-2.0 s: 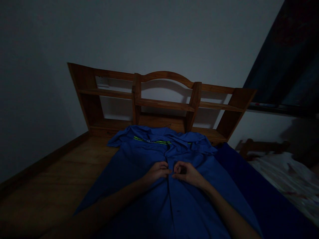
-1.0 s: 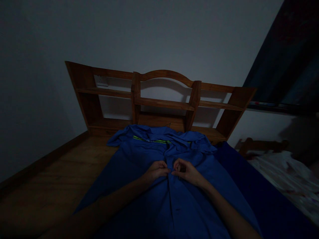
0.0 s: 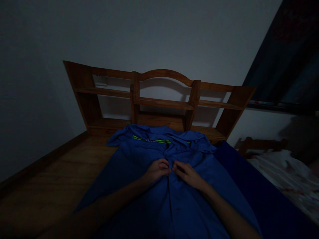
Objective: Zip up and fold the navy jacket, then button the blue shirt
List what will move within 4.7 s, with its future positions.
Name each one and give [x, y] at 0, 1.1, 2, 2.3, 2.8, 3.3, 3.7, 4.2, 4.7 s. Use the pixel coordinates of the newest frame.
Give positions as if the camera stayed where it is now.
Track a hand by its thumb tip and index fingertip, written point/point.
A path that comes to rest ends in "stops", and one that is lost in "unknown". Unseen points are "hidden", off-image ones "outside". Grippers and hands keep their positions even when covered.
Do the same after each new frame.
left hand: [172, 172]/[169, 166] [173, 174]/[171, 170] stops

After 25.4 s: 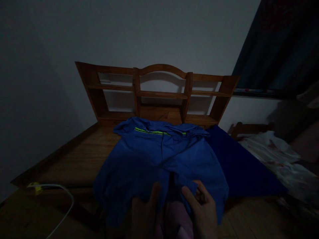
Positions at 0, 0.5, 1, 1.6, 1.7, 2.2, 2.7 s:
left hand: [157, 191]/[150, 187] [166, 201]/[166, 193] [168, 193]/[170, 190] [166, 200]/[171, 193] [168, 199]/[171, 191] [172, 188]/[174, 197] [175, 192]/[176, 202]
right hand: [183, 188]/[184, 186] [187, 192]/[183, 191] [186, 202]/[181, 196] [182, 192]/[182, 194] [181, 191]/[182, 193] [183, 193]/[182, 191] [180, 193]/[181, 191]

